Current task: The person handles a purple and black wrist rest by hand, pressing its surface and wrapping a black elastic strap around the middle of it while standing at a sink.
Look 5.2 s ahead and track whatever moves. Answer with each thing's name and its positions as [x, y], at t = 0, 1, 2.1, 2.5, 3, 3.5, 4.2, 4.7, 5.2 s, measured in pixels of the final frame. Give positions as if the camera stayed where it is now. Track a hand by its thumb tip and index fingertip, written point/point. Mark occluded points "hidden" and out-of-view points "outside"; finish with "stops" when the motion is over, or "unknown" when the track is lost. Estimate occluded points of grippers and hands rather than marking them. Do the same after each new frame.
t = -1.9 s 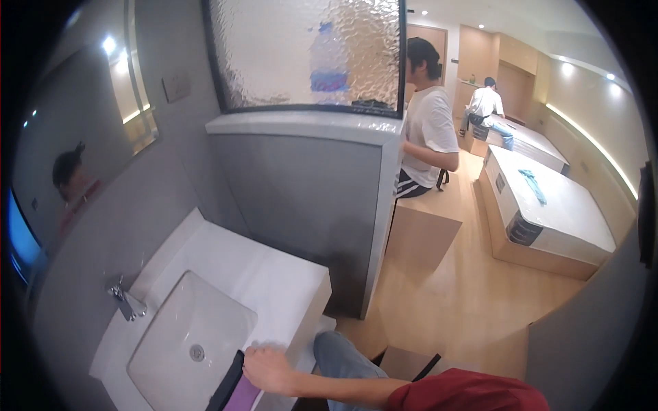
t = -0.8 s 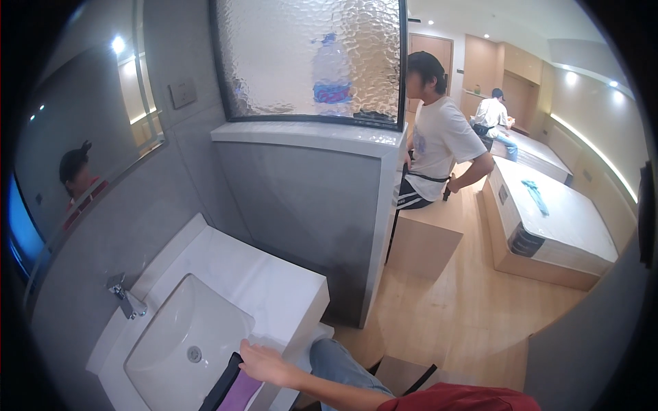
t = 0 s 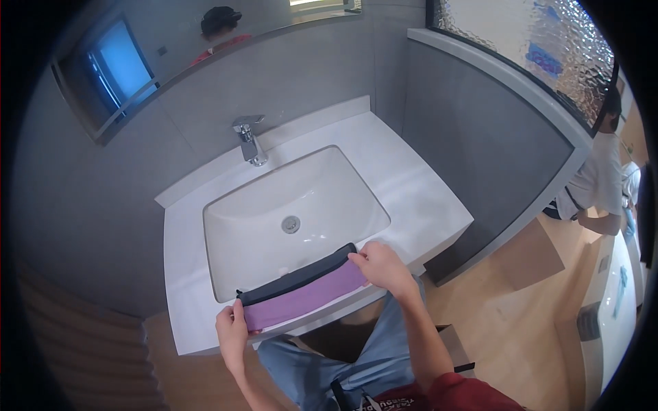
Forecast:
left hand: [237, 300]/[246, 314] [244, 305]/[247, 319] [249, 305]/[247, 320] [239, 316]/[235, 314] [301, 282]/[277, 265] [290, 275]/[278, 272] [277, 280]/[267, 277] [256, 321]/[256, 314] [259, 332]/[260, 324]
right hand: [352, 254]/[362, 263] [364, 255]/[375, 257] [366, 250]/[381, 255] [372, 250]/[385, 243] [313, 278]/[318, 249] [313, 268]/[323, 241] [336, 259]/[337, 248] [371, 264]/[363, 259] [380, 274]/[367, 266]

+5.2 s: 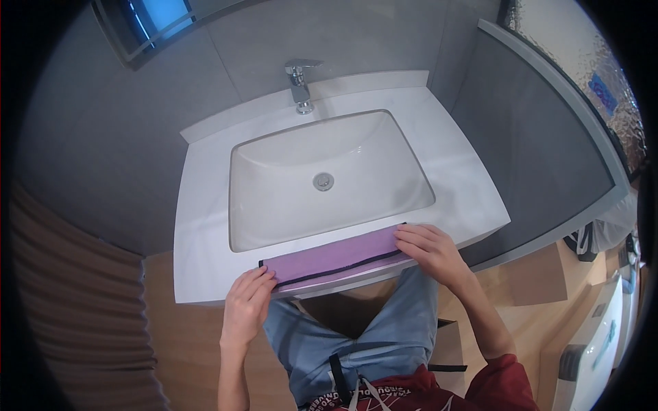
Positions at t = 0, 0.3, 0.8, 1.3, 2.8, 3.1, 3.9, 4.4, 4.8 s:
left hand: [269, 292]/[273, 283] [280, 288]/[278, 281] [359, 276]/[341, 236] [348, 269]/[324, 231] unknown
right hand: [412, 253]/[401, 242] [410, 261]/[402, 244] [362, 274]/[367, 235] [395, 254]/[407, 211] [365, 265]/[373, 226] [377, 263]/[388, 224] [358, 275]/[367, 233] [355, 269]/[361, 231] [348, 270]/[352, 234]

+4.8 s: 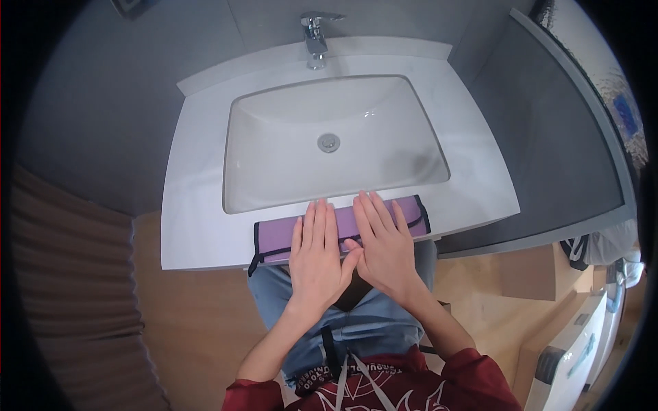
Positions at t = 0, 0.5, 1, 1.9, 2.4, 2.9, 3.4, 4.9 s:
left hand: [357, 250]/[328, 208] [367, 255]/[335, 212] [371, 263]/[346, 219] [336, 271]/[308, 234] [367, 268]/[338, 227] [376, 265]/[356, 223] [359, 257]/[328, 216] [398, 258]/[387, 214]
right hand: [351, 242]/[360, 202] [344, 248]/[350, 207] [351, 249]/[359, 212] [396, 245]/[417, 203] [395, 238]/[411, 191] [396, 229]/[410, 182] [403, 230]/[413, 188] [402, 218]/[409, 207]

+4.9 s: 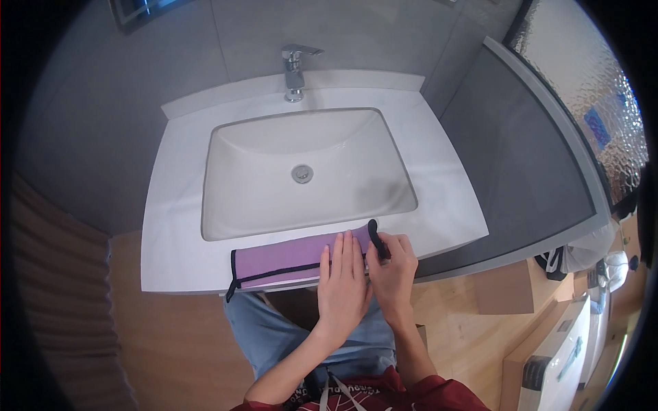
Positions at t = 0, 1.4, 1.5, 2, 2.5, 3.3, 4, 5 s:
purple fabric wrist rest with black trim: [311, 258] [305, 259] [304, 259] [299, 261] stops
left hand: [370, 283]/[357, 242] [371, 275]/[356, 237] [371, 276]/[358, 238] [353, 293]/[342, 255] [344, 301]/[333, 268] [346, 297]/[333, 258] [341, 292]/[336, 256] [348, 260]/[343, 246]
right hand: [372, 246]/[379, 235] [365, 244]/[367, 229] [361, 245]/[362, 228] [352, 250]/[348, 229] [360, 261]/[343, 236] [355, 260]/[342, 236] [354, 261]/[342, 237] [365, 270]/[350, 251]

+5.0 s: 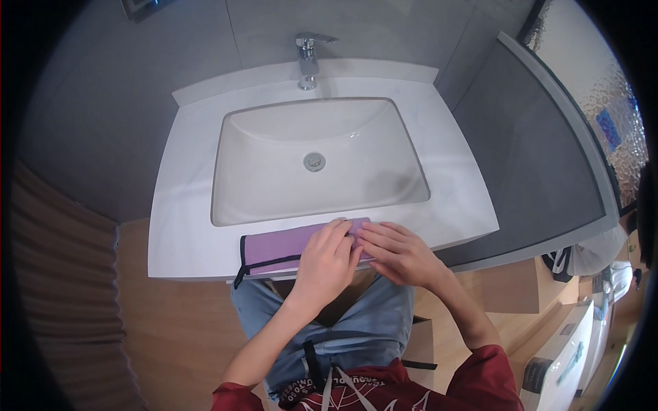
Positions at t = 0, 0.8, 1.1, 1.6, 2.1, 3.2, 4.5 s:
purple fabric wrist rest with black trim: [307, 248] [307, 248] [307, 248] [307, 245] [430, 179] [447, 175] [447, 169]
left hand: [358, 249]/[354, 235] [317, 243]/[310, 223] [263, 241]/[245, 235] [255, 244]/[245, 237] [419, 133]/[418, 113] [431, 139]/[427, 128] [456, 221]/[460, 211]
right hand: [375, 260]/[360, 240] [373, 256]/[360, 232] [373, 253]/[361, 231] [363, 232]/[362, 218] [441, 231]/[448, 225] [464, 218]/[465, 195] [465, 221]/[463, 208]

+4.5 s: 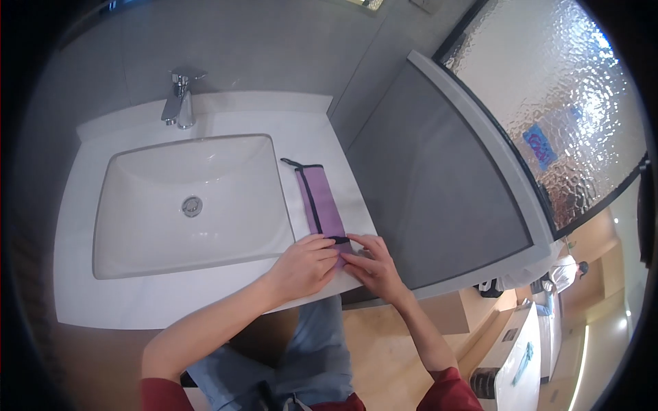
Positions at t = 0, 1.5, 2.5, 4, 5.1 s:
left hand: [334, 270]/[338, 258] [325, 268]/[327, 258] [331, 265]/[332, 259] [322, 270]/[320, 258] [317, 269]/[316, 265]
right hand: [349, 267]/[344, 254] [344, 265]/[344, 255] [347, 263]/[345, 257] [358, 261]/[355, 255] [328, 269]/[326, 262]

